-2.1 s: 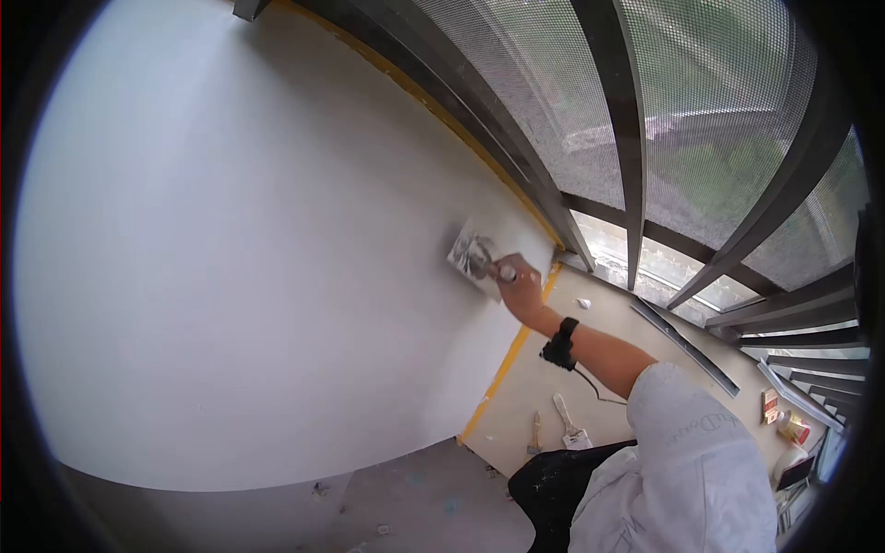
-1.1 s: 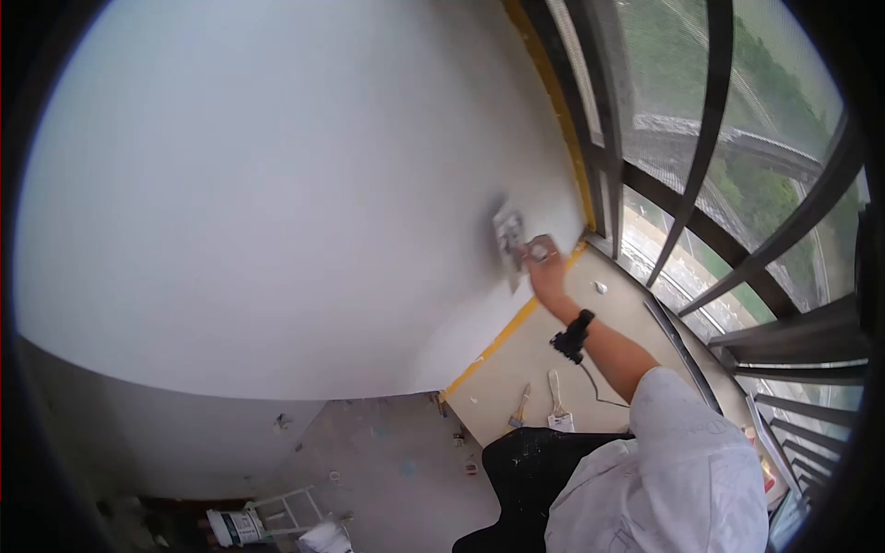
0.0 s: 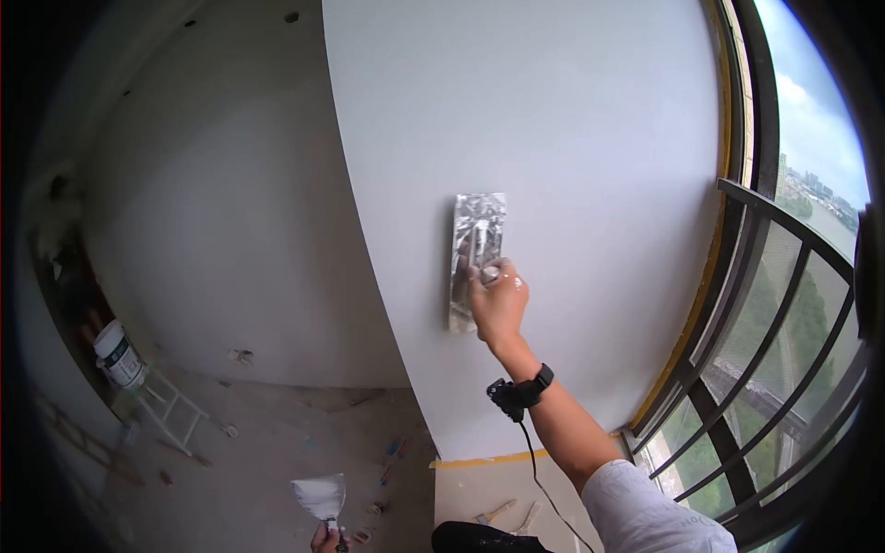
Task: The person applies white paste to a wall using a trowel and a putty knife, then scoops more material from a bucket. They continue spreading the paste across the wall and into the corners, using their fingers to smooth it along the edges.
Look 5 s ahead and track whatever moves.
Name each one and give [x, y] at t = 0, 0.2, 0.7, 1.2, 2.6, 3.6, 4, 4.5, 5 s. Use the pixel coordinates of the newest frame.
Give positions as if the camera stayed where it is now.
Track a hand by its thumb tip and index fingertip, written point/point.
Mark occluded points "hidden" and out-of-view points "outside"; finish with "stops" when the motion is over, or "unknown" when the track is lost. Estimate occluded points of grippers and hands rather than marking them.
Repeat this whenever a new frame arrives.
rectangular steel trowel: [477, 256] [366, 263] [400, 520] [638, 324] [358, 491] [369, 481] outside outside outside
wide putty knife: [322, 500] [348, 489] [416, 507] [381, 469] hidden hidden hidden hidden outside
left hand: [332, 526]/[334, 519] [361, 521]/[361, 512] [393, 512]/[408, 525] [393, 503]/[408, 499] unknown
right hand: [474, 269]/[489, 271] [368, 288]/[383, 285] [414, 517]/[391, 487] [644, 335]/[652, 332] [357, 490]/[361, 484] [377, 479]/[377, 471] outside/[312, 552] unknown

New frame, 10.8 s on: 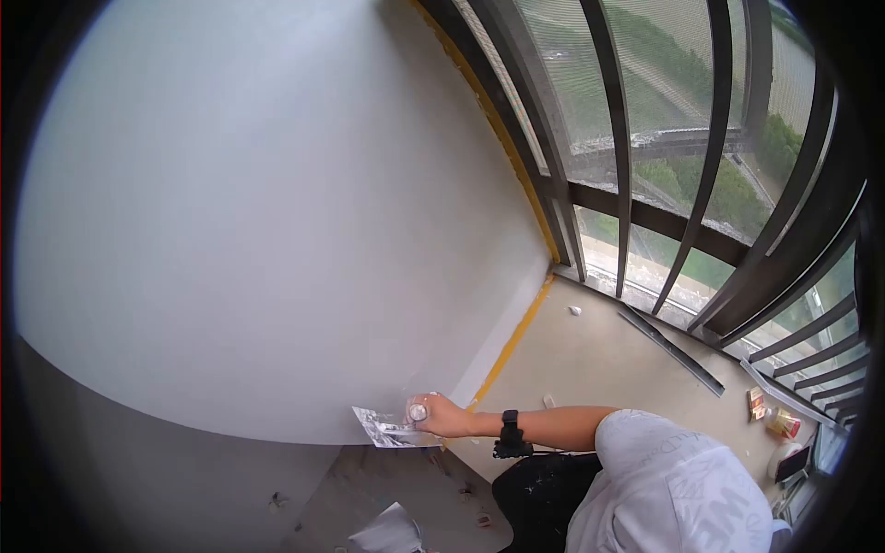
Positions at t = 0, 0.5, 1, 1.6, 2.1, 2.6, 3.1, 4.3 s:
rectangular steel trowel: [396, 427] [422, 504] [515, 311] [532, 226] [497, 275] [382, 452] [391, 522] [469, 458]
wide putty knife: [387, 534] [399, 519] [413, 503] [412, 532] [419, 547] outside [411, 533] [451, 493]
left hand: outside/[421, 552] [434, 501]/[446, 497] [407, 529]/[429, 531] [410, 551]/[431, 552] outside outside outside [445, 514]/[435, 507]
right hand: [418, 429]/[410, 423] [437, 465]/[421, 464] [529, 314]/[526, 302] [537, 239]/[540, 231] [512, 291]/[507, 284] [399, 458]/[395, 456] [383, 520]/[384, 510] [492, 471]/[467, 465]

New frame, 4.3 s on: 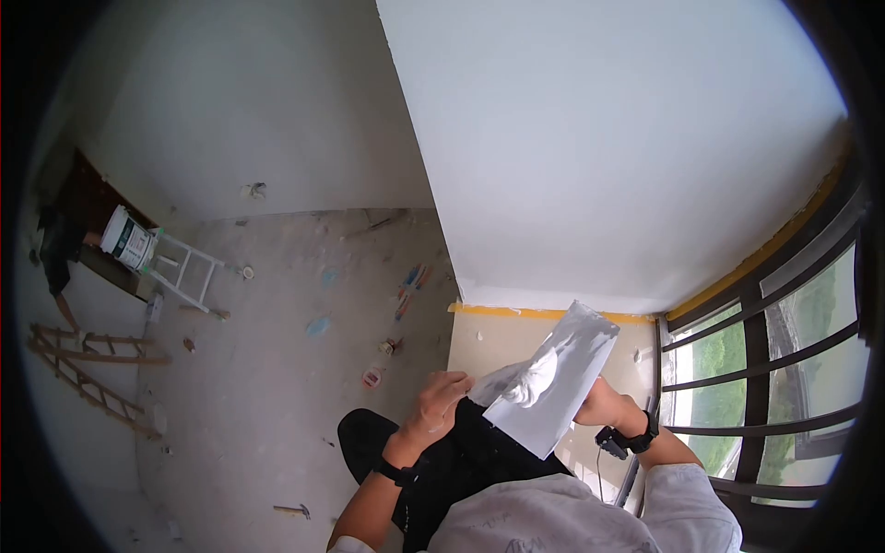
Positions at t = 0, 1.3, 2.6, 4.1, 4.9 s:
rectangular steel trowel: [553, 379] [489, 302] [551, 277] [612, 329] [485, 295]
wide putty knife: [495, 386] [299, 408] [316, 382] [325, 401] [302, 412]
left hand: [460, 394]/[469, 381] [329, 429]/[317, 428] [348, 409]/[335, 410] [361, 428]/[345, 427] [335, 439]/[323, 436]
right hand: [553, 409]/[545, 382] [472, 322]/[480, 315] [529, 303]/[536, 294] [590, 339]/[597, 342] [471, 315]/[477, 304]

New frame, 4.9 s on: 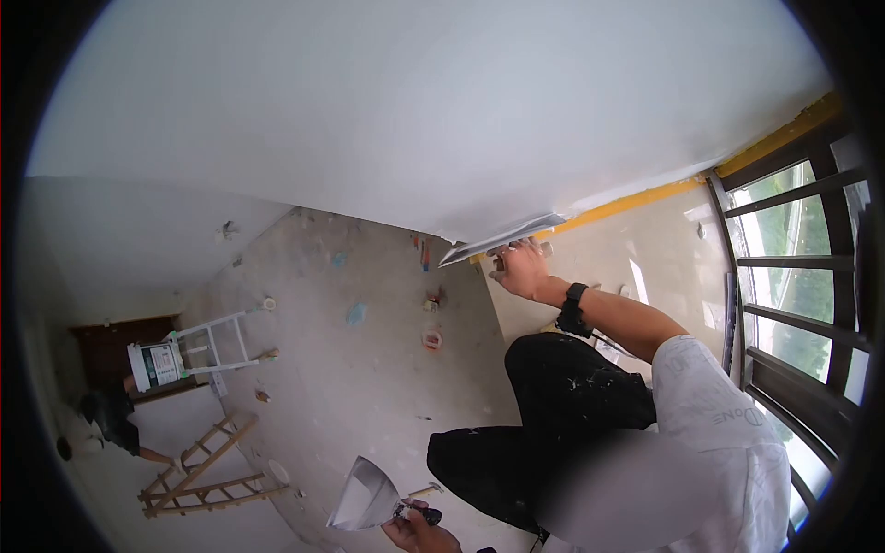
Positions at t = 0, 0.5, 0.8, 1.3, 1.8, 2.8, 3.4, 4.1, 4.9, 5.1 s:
rectangular steel trowel: [502, 241] [501, 336] [529, 523] [477, 294] [481, 279] [597, 414] [646, 273] [594, 203] [581, 214] [598, 200]
wide putty knife: [369, 499] [453, 415] [417, 449] [364, 495] [376, 530] [441, 435] [491, 372] [435, 433] [419, 470] [420, 448]
left hand: [413, 509]/[401, 509] [436, 445]/[454, 445] [478, 423]/[494, 404] [381, 508]/[397, 499] [398, 539]/[408, 531] [474, 474]/[473, 456] [502, 421]/[500, 406] [462, 461]/[449, 455] [452, 492]/[441, 486] [447, 477]/[442, 469]
right hand: [496, 275]/[497, 256] [543, 397]/[565, 354] [559, 508]/[613, 495] [468, 328]/[467, 316] [454, 281]/[464, 263] [602, 462]/[588, 438] [634, 307]/[636, 285] [593, 239]/[590, 218] [573, 246]/[570, 229] [591, 242]/[589, 220]

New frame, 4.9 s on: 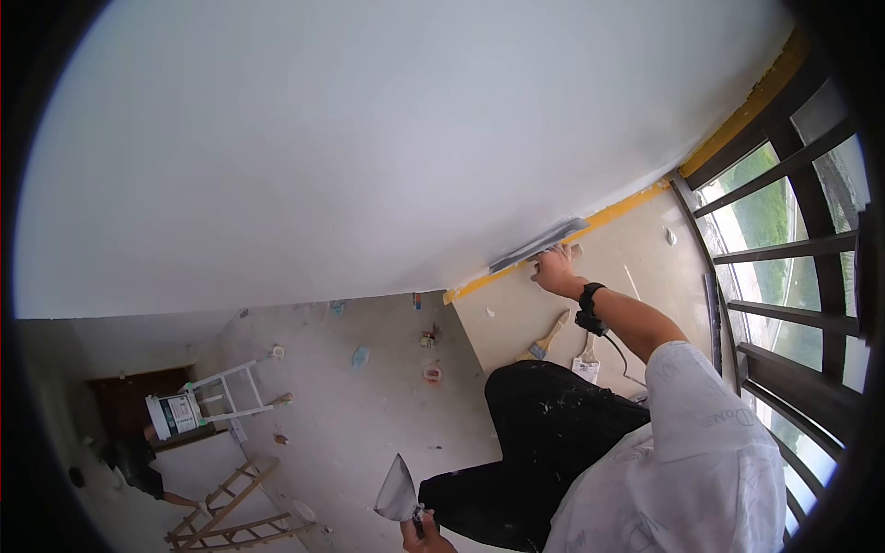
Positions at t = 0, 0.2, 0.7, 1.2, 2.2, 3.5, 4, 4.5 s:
rectangular steel trowel: [539, 245] [538, 238] [587, 220] [623, 195] [619, 215] [567, 250] [502, 266] [481, 233]
wide putty knife: [398, 494] [397, 475] [403, 481] [394, 458] [404, 470] [406, 501] [412, 526] [451, 482]
left hand: [427, 512]/[420, 508] [422, 499]/[418, 493] [428, 500]/[425, 495] [421, 485]/[422, 481] [429, 491]/[428, 485] [438, 515]/[433, 509] [437, 536]/[432, 528] [468, 513]/[467, 501]
right hand: [534, 278]/[530, 261] [534, 280]/[531, 258] [589, 254]/[588, 242] [616, 240]/[612, 220] [614, 248]/[612, 235] [559, 282]/[559, 268] [500, 298]/[498, 276] [510, 304]/[504, 272]

